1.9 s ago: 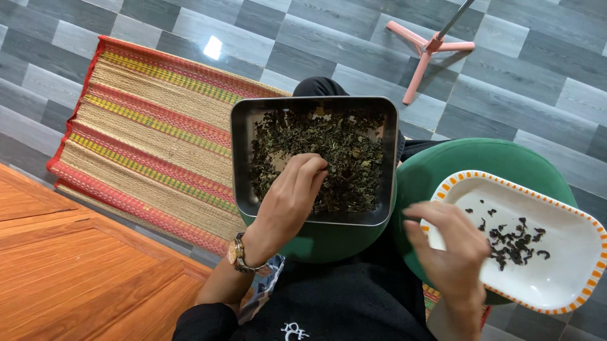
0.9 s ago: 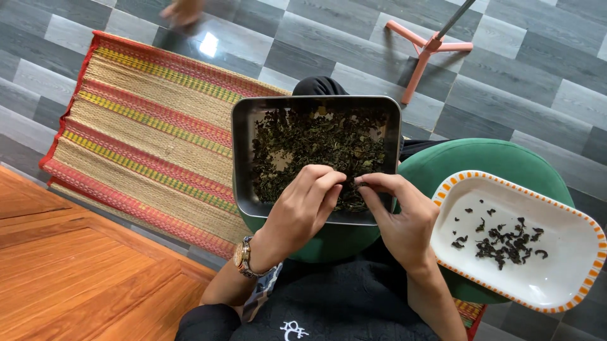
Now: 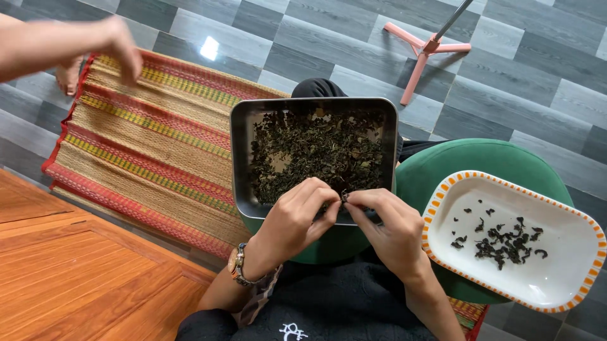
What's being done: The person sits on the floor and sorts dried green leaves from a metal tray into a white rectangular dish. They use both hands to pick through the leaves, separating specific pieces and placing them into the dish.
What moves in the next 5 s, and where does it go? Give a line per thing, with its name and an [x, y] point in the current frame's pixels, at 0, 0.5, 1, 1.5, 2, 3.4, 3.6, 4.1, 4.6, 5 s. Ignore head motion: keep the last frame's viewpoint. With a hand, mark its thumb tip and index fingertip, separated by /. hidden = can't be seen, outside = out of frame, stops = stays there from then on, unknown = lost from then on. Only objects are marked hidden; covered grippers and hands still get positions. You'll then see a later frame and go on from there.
left hand: [340, 200]/[340, 200] [319, 200]/[307, 201] [311, 162]/[306, 156] [316, 170]/[302, 166] [300, 178]/[310, 167] [326, 189]/[323, 182] [338, 202]/[333, 193] [329, 195]/[332, 192] stops
right hand: [345, 197]/[346, 200] [356, 205]/[356, 203] [356, 215]/[357, 211] [352, 220]/[352, 214] [364, 197]/[361, 194] [363, 180]/[364, 174] [364, 178]/[370, 165] [357, 177]/[359, 169] stops

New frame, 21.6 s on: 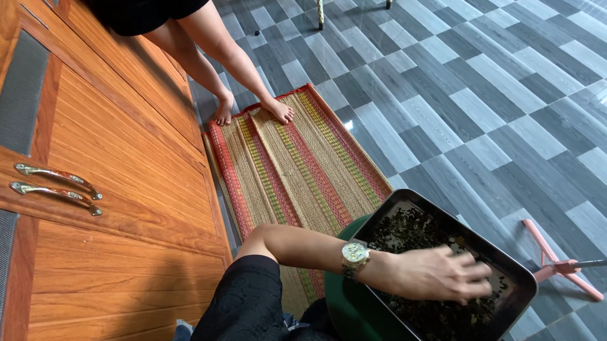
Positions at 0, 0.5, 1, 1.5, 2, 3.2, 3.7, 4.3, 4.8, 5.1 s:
left hand: [461, 296]/[485, 283] [440, 275]/[450, 279] [470, 267]/[482, 266] [458, 253]/[466, 254] [462, 264]/[469, 269] outside [425, 288]/[438, 275] [402, 309]/[402, 277] [421, 295]/[436, 273] [427, 294]/[444, 275]

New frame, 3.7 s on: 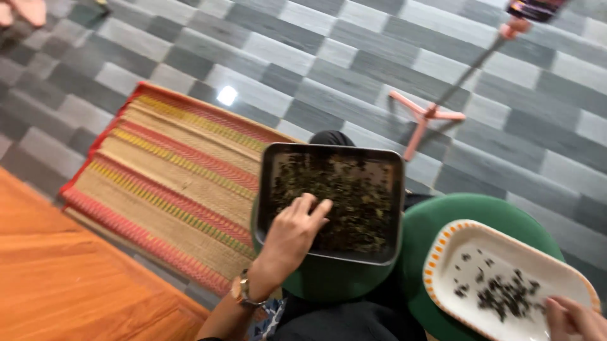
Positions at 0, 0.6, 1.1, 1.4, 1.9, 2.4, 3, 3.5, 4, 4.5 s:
left hand: [325, 220]/[328, 203] [322, 247]/[307, 222] [325, 229]/[325, 203] [327, 225]/[329, 201] [331, 224]/[327, 209] [330, 221]/[325, 215] [328, 219]/[323, 219] [336, 218]/[338, 214] [338, 213]/[342, 207] [342, 215]/[346, 210]
right hand: [549, 296]/[551, 296] [340, 250]/[347, 226] [338, 229]/[345, 210] [342, 227]/[344, 210] [344, 223]/[338, 213] [341, 221]/[341, 210] [344, 223]/[345, 222] [353, 220]/[357, 217] [357, 220]/[357, 213] [359, 223]/[360, 217]

